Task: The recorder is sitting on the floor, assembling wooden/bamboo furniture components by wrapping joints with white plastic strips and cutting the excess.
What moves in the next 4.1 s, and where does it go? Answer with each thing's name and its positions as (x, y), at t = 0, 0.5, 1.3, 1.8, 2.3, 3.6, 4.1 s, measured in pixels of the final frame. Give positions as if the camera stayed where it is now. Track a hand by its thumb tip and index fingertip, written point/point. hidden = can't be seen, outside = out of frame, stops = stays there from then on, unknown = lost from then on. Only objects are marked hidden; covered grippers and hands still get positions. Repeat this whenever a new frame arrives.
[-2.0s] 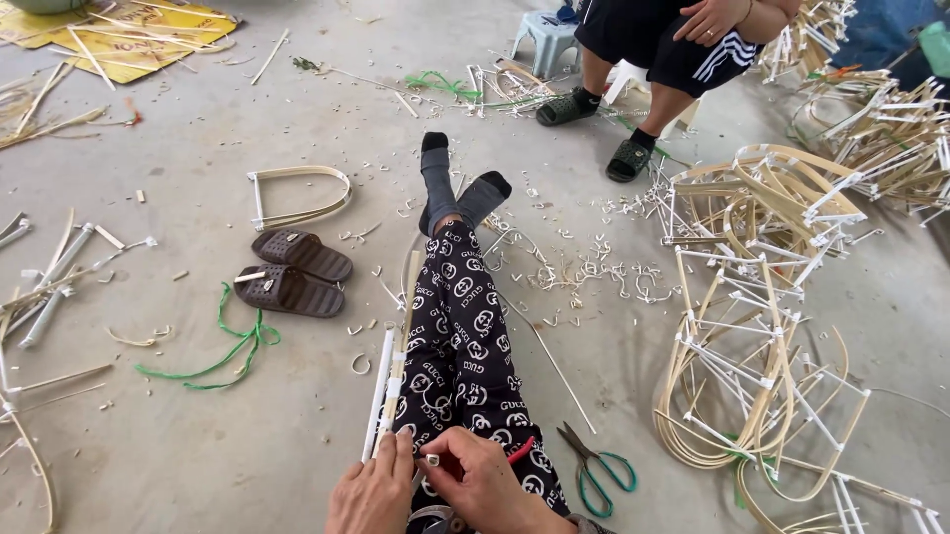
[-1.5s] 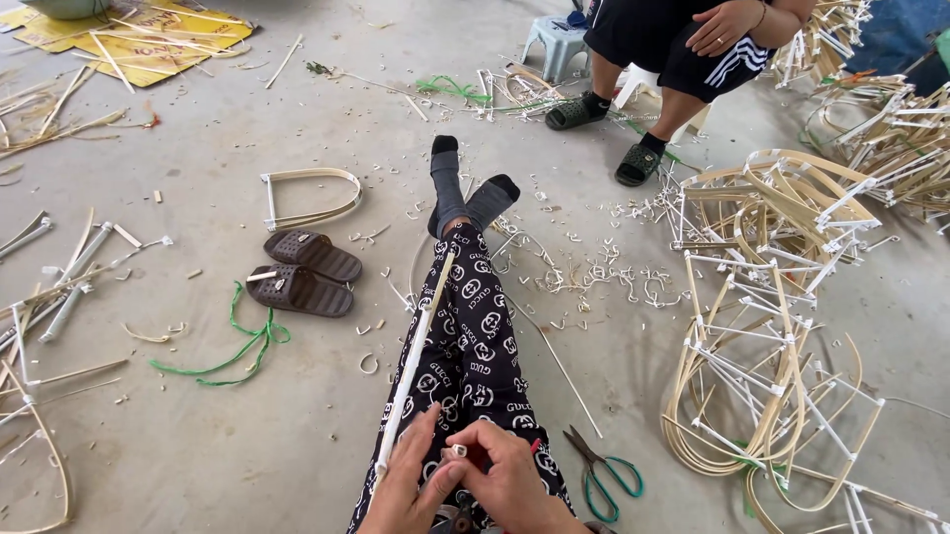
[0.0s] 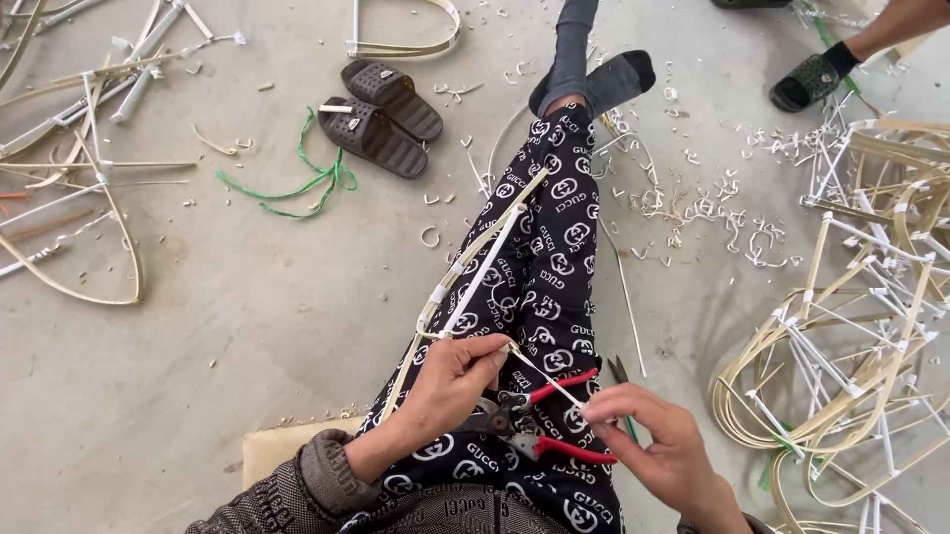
U-shaped bamboo frame with white crossbars: (453, 304) (453, 304) (453, 304) (453, 304) (453, 304) (532, 442) (532, 463)
white plastic strip: (549, 378) (545, 368) (540, 353) (543, 401) (543, 363) (623, 395) (601, 382)
left hand: (502, 354)/(516, 344) (528, 384)/(545, 370) (533, 393)/(543, 379) (525, 406)/(537, 409) (543, 386)/(551, 374) (534, 340)/(549, 331) (542, 384)/(563, 373)
right hand: (596, 432)/(590, 418) (544, 384)/(533, 365) (543, 375)/(537, 366) (728, 240)/(708, 246) (555, 379)/(554, 365) (628, 416)/(632, 404) (597, 408)/(604, 398)

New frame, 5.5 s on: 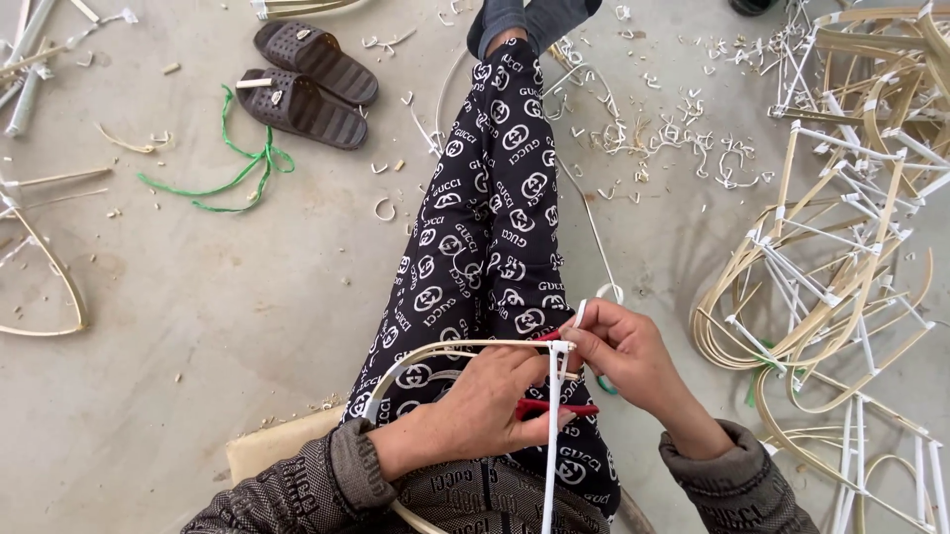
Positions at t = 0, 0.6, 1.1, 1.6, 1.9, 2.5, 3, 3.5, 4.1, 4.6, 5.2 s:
U-shaped bamboo frame with white crossbars: (482, 438) (487, 438) (486, 432) (484, 435) (486, 433) (474, 400) (463, 413) (464, 432) (455, 429) (463, 429) (458, 415)
white plastic strip: (591, 304) (592, 295) (612, 338) (611, 340) (562, 323) (546, 338) (531, 352) (549, 349) (541, 376) (531, 337) (537, 361)
left hand: (565, 424)/(564, 368) (535, 385)/(561, 360) (545, 377)/(561, 359) (528, 381)/(569, 362) (548, 379)/(571, 362) (507, 330)/(530, 318) (503, 332)/(528, 319) (530, 377)/(555, 369) (502, 350)/(526, 338) (508, 343)/(529, 326) (492, 325)/(510, 311)
right hand: (568, 336)/(565, 339) (561, 325)/(562, 334) (582, 355)/(584, 370) (585, 370)/(583, 379) (566, 315)/(564, 333) (585, 357)/(575, 375) (548, 376)/(540, 359) (568, 317)/(557, 334) (564, 398)/(554, 413) (541, 347)/(536, 334) (568, 386)/(547, 377)

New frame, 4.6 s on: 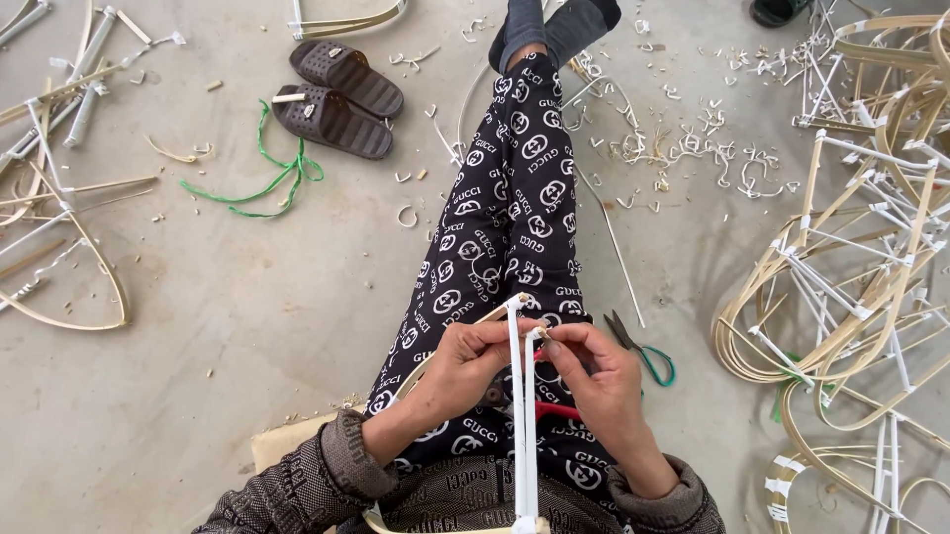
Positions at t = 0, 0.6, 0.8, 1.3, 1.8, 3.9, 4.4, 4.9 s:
U-shaped bamboo frame with white crossbars: (475, 423) (470, 411) (479, 417) (482, 419) (487, 421) hidden hidden (515, 391)
white plastic strip: (543, 338) (549, 360) (555, 350) (548, 339) (537, 337) hidden hidden hidden
left hand: (521, 342)/(542, 326) (505, 325)/(524, 312) (513, 334)/(530, 320) (520, 341)/(539, 329) (523, 340)/(541, 325) unknown
right hand: (553, 348)/(548, 336) (578, 386)/(558, 376) (581, 374)/(564, 362) (558, 348)/(561, 347) (543, 347)/(548, 342) (562, 329)/(560, 326) unknown

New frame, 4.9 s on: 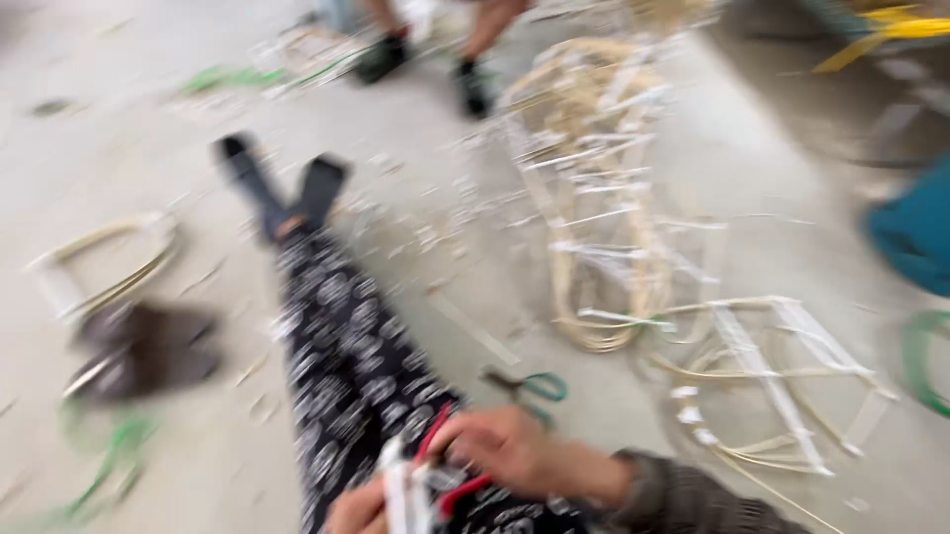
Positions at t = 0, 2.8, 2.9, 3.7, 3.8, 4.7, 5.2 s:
U-shaped bamboo frame with white crossbars: (404, 497) hidden (383, 477) outside outside outside outside
green-handled scissors: (527, 392) (519, 373) (520, 383) (446, 427) (445, 426) (453, 405) (453, 405)
red-handled pruning shears: (445, 467) (445, 467) (445, 467) (445, 467) (445, 467) (445, 467) (421, 496)
right hand: (459, 433)/(442, 432) (533, 390)/(541, 369) (538, 396)/(543, 380) (481, 444)/(465, 394) (481, 448)/(468, 396) (469, 418)/(456, 375) (460, 511)/(400, 462)

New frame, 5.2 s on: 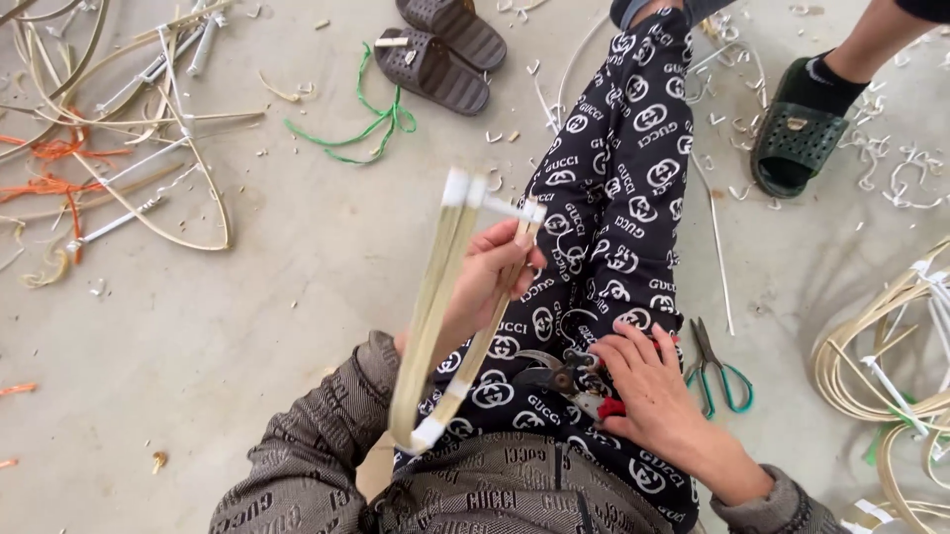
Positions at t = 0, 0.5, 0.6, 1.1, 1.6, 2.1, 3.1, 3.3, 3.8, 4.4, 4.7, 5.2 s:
U-shaped bamboo frame with white crossbars: (460, 304) (561, 419) (570, 421) (564, 422) (553, 428) (539, 434) (527, 400) (548, 406) (578, 410) (561, 423) stops
red-handled pruning shears: (586, 383) (759, 353) (773, 366) (680, 351) (642, 376) (635, 387) (671, 331) (639, 344) (646, 340) (642, 359) (645, 367) (647, 376)
left hand: (525, 240)/(537, 237) (579, 330)/(603, 320) (585, 336)/(609, 328) (582, 340)/(606, 334) (576, 353)/(605, 331) (574, 372)/(604, 364) (554, 311)/(579, 298) (563, 319)/(592, 299) (571, 319)/(597, 305) (576, 334)/(603, 317) (578, 348)/(607, 332) (569, 352)/(598, 338)
right hand: (606, 422)/(591, 344) (704, 353)/(752, 301) (701, 354)/(750, 297) (669, 383)/(674, 312) (635, 407)/(648, 328) (639, 421)/(634, 334) (645, 354)/(664, 302) (617, 360)/(634, 299) (659, 349)/(684, 288) (638, 394)/(647, 313) (641, 398)/(643, 313) (642, 400)/(650, 313)

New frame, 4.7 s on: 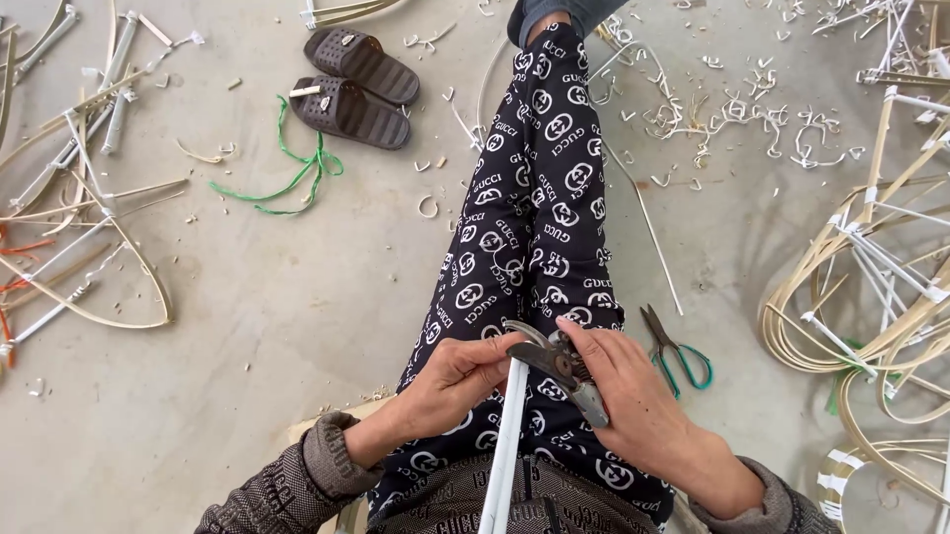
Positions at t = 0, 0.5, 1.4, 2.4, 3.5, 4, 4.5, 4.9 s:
U-shaped bamboo frame with white crossbars: (506, 445) (505, 446) (502, 446) (517, 419) (491, 435) (496, 446) (487, 447) (394, 368)
red-handled pruning shears: (567, 371) (566, 381) (561, 367) (590, 318) (573, 367) (560, 370) (550, 354) (561, 292)
left hand: (511, 362)/(538, 340) (504, 367)/(529, 347) (504, 366)/(531, 346) (544, 334)/(560, 310) (508, 353)/(535, 329) (511, 363)/(536, 343) (499, 355)/(525, 341) (443, 309)/(465, 300)
right hand: (583, 396)/(566, 315) (584, 399)/(569, 315) (575, 375)/(570, 338) (551, 348)/(555, 314) (594, 384)/(574, 316) (550, 383)/(551, 332) (557, 365)/(550, 336) (558, 317)/(569, 303)

